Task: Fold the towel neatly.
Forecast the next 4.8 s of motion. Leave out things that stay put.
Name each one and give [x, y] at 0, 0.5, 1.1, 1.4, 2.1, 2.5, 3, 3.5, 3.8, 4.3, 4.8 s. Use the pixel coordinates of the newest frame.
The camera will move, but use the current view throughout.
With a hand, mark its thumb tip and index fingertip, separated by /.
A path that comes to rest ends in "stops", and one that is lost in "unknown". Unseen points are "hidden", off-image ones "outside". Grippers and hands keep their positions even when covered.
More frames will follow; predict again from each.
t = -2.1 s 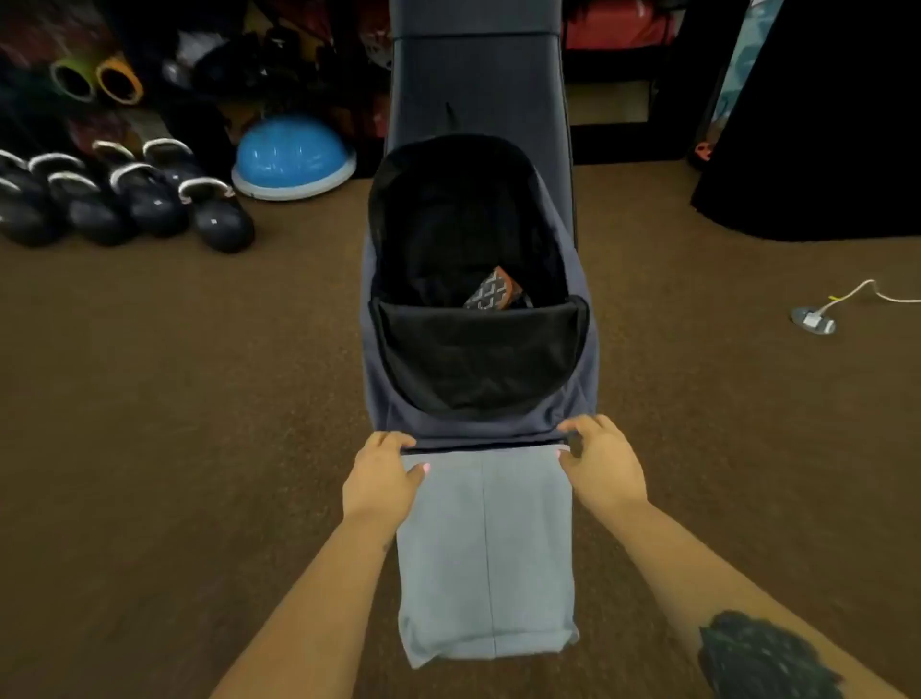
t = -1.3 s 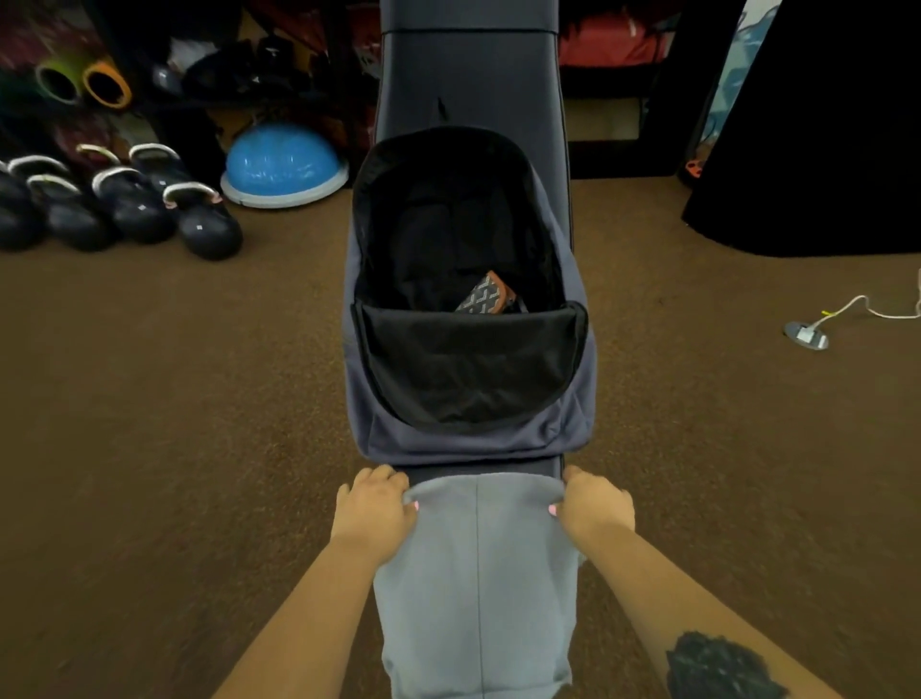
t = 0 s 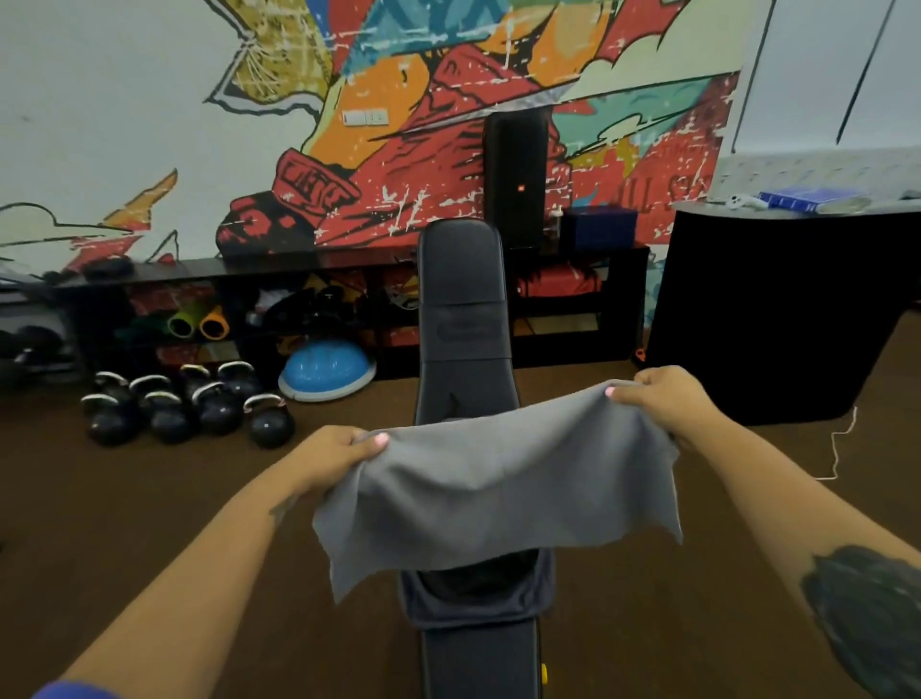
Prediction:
gray towel: [497, 487] [519, 527] [513, 541] [501, 522] [490, 525] [485, 542] [538, 510] [500, 452] [490, 463] [501, 514] [460, 516]
left hand: [386, 436]/[380, 463] [494, 449]/[516, 450] [489, 489]/[523, 444] [495, 441]/[502, 441] [505, 412]/[507, 417] [501, 406]/[500, 422] [507, 524]/[463, 515] [419, 425]/[391, 422] [397, 396]/[382, 360] [479, 443]/[472, 415] [496, 387]/[498, 399]
right hand: [607, 389]/[652, 399] [514, 437]/[515, 436] [519, 428]/[528, 418] [507, 423]/[506, 414] [514, 411]/[493, 400] [498, 417]/[483, 404] [571, 351]/[555, 349] [611, 340]/[597, 338] [602, 349]/[593, 344] [495, 396]/[491, 396] [490, 418]/[517, 416]

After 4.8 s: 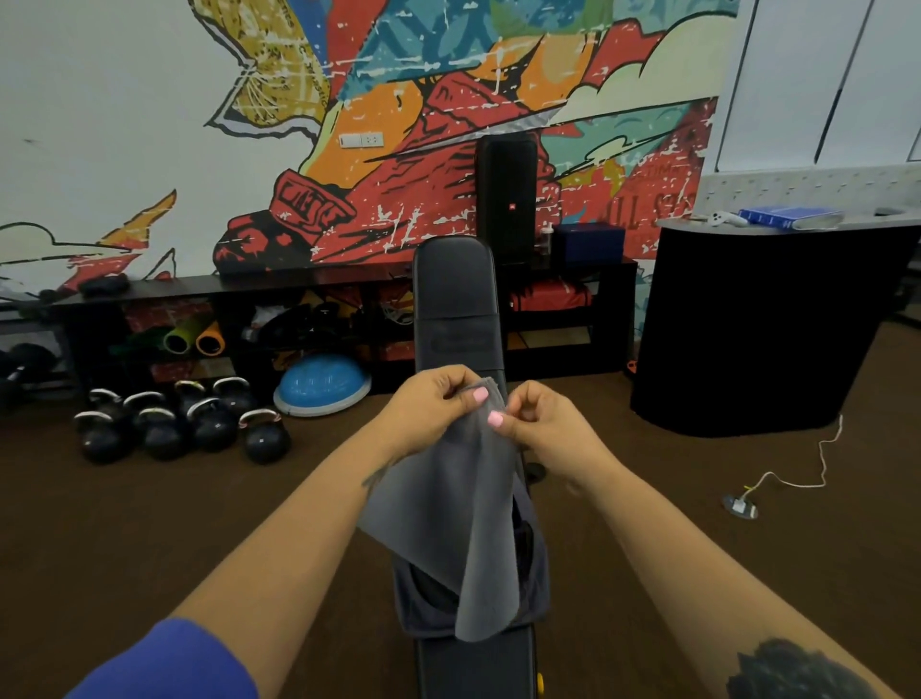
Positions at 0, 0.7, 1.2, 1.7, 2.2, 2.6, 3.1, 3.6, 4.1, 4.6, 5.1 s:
gray towel: [453, 504] [408, 438] [399, 420] [394, 426] [387, 430] [390, 445] [394, 433] [418, 455] [427, 507] [464, 623] [473, 676]
left hand: [486, 391]/[489, 402] [370, 317]/[378, 323] [357, 305]/[365, 313] [402, 298]/[408, 302] [411, 310]/[418, 314] [395, 320]/[401, 323] [363, 322]/[370, 330] [340, 355]/[349, 358] [347, 445]/[348, 445] [393, 588]/[392, 589] outside
right hand: [481, 419]/[506, 417] [505, 484]/[518, 444] [504, 462]/[503, 440] [460, 520]/[455, 479] [433, 510]/[438, 495] [471, 495]/[473, 501] [481, 457]/[516, 467] [519, 426]/[530, 406] [520, 488]/[526, 481] [535, 589]/[538, 586] outside

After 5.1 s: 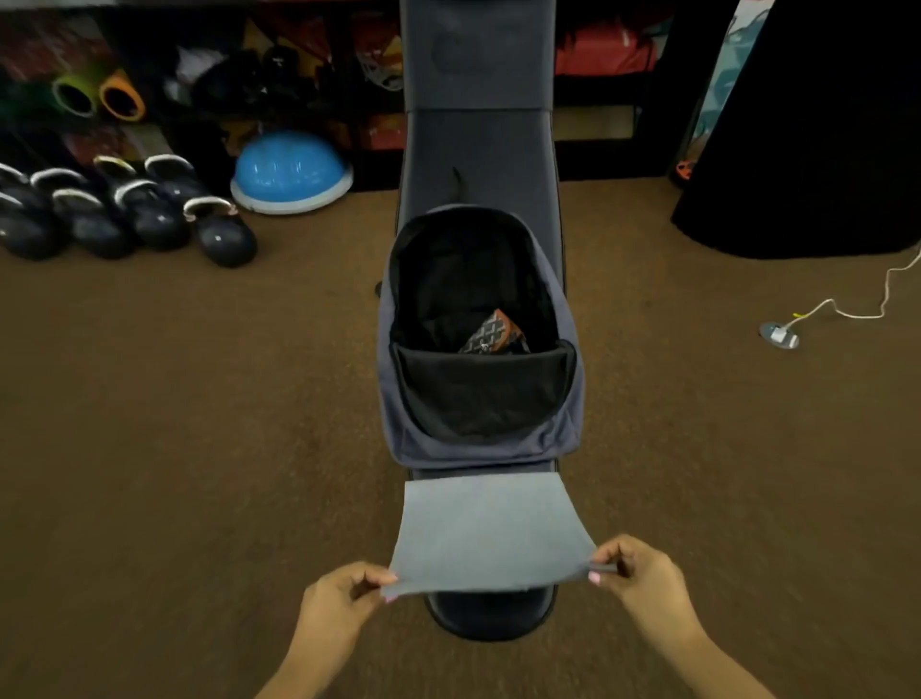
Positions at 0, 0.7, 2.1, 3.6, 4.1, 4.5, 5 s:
gray towel: [489, 533] [493, 556] [485, 555] [496, 530] [495, 528] [492, 526] [491, 535]
left hand: [388, 609]/[399, 591] [412, 538]/[413, 539] [453, 542]/[446, 514] [463, 526]/[475, 546] [459, 521]/[455, 539] [495, 535]/[485, 489] [477, 530]/[447, 492]
right hand: [587, 582]/[593, 577] [560, 517]/[569, 504] [502, 568]/[496, 517] [516, 518]/[506, 529] [523, 495]/[533, 513] [500, 524]/[495, 485] [492, 527]/[504, 482]

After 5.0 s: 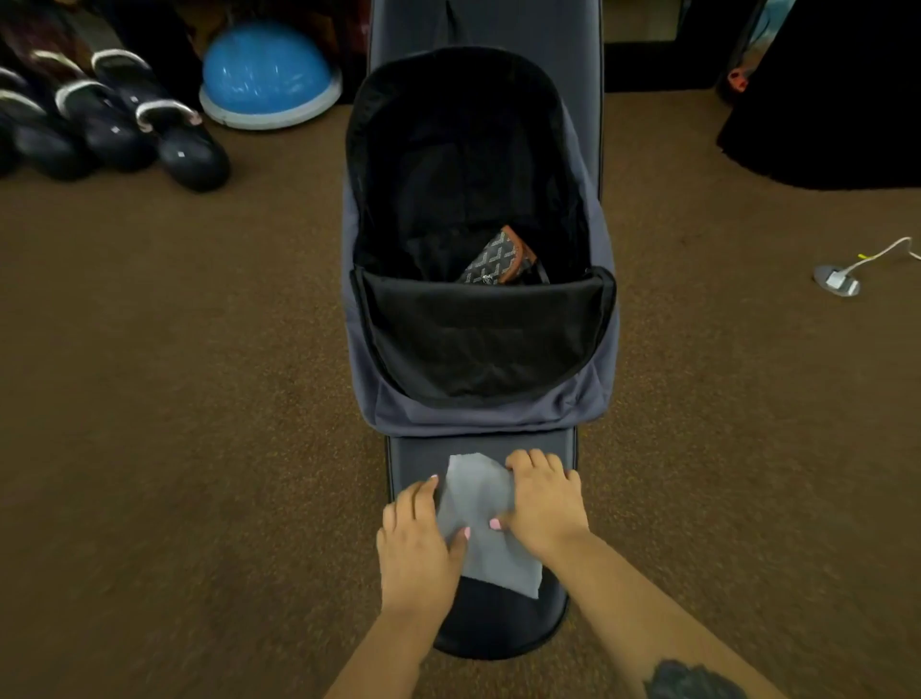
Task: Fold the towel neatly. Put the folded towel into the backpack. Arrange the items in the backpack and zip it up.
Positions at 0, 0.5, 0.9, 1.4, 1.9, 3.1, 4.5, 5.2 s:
gray towel: [488, 525] [496, 565] [592, 492] [636, 192] [515, 71] [448, 153] [416, 186] [416, 186]
blue-gray backpack: [481, 259] [481, 259] [481, 259] [481, 259] [481, 259] [478, 252] [482, 236] [481, 246]
left hand: [469, 520]/[431, 469] [479, 575]/[461, 556] [537, 490]/[518, 462] [520, 253]/[515, 220] [433, 205]/[421, 173] [458, 273]/[454, 279] [464, 198]/[449, 201] [438, 206]/[428, 180]
right hand: [489, 513]/[507, 456] [503, 587]/[510, 540] [580, 485]/[565, 443] [596, 246]/[645, 209] [561, 116]/[541, 107] [476, 152]/[472, 162] [478, 218]/[499, 219] [512, 188]/[512, 183]

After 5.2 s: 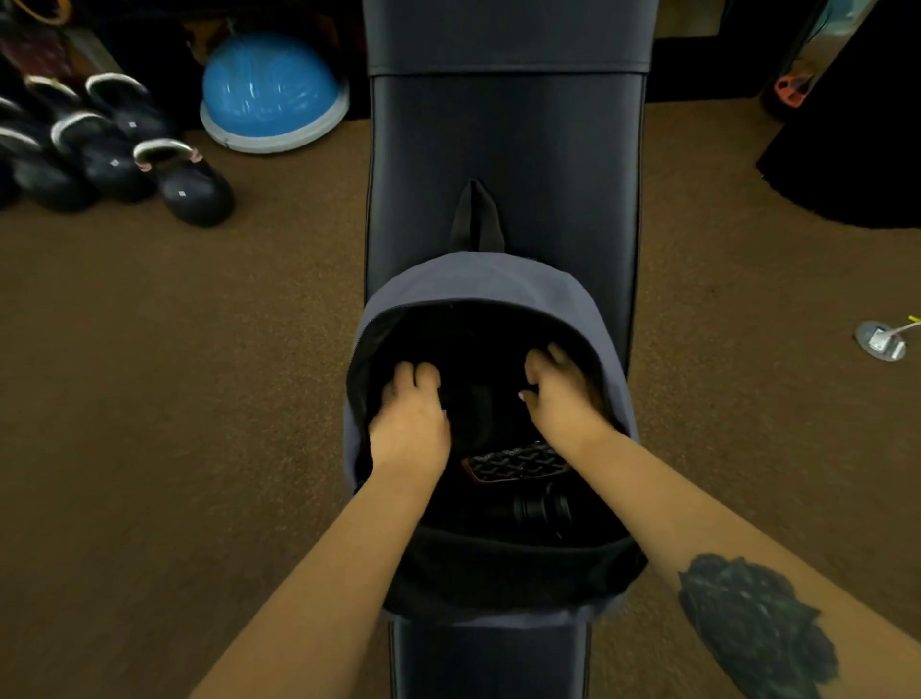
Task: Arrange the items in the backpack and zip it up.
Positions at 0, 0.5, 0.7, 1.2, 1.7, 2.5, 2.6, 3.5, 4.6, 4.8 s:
patterned pouch with brown trim: [515, 463] [515, 463] [515, 463] [515, 463] [515, 463] [501, 477] [503, 478] [535, 472] [561, 462] [565, 461]
black bottle: [530, 509] [515, 515] [509, 521] [470, 493] [456, 471] [433, 445] [433, 445] [460, 444] [448, 451] [448, 451]
left hand: [443, 406]/[432, 373] [478, 509]/[471, 465] [495, 521]/[482, 461] [505, 533]/[448, 430] [466, 498]/[451, 435] [469, 465]/[409, 408] [470, 462]/[410, 406] [490, 467]/[427, 396] [353, 440]/[346, 428] [319, 481]/[318, 470]
right hand: [526, 382]/[527, 368] [539, 500]/[570, 490] [519, 501]/[545, 516] [503, 464]/[484, 454] [446, 516]/[466, 449] [521, 470]/[511, 424] [518, 472]/[514, 427] [559, 451]/[545, 427] [508, 472]/[512, 466] [443, 479]/[450, 473]

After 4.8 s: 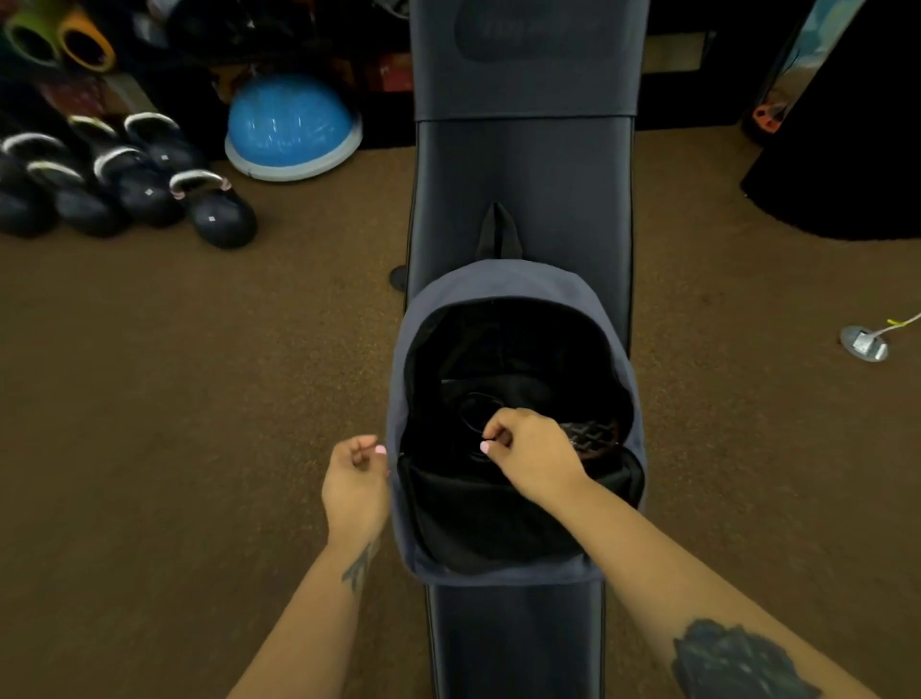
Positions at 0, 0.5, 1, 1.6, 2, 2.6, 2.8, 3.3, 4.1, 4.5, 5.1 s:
left hand: [378, 446]/[375, 438] [391, 473]/[395, 461] [393, 460]/[398, 457] [393, 445]/[399, 446] [397, 443]/[398, 465] [397, 468]/[388, 457] [396, 468]/[386, 457] [382, 468]/[364, 458] [389, 470]/[392, 473] [390, 478]/[389, 476] [398, 391]/[399, 376]
right hand: [481, 443]/[487, 438] [387, 471]/[416, 453] [408, 458]/[416, 439] [413, 451]/[408, 450] [419, 452]/[410, 447] [404, 466]/[410, 453] [409, 466]/[409, 451] [411, 495]/[404, 484] [394, 431]/[399, 434] [396, 407]/[407, 413] [398, 355]/[403, 360]

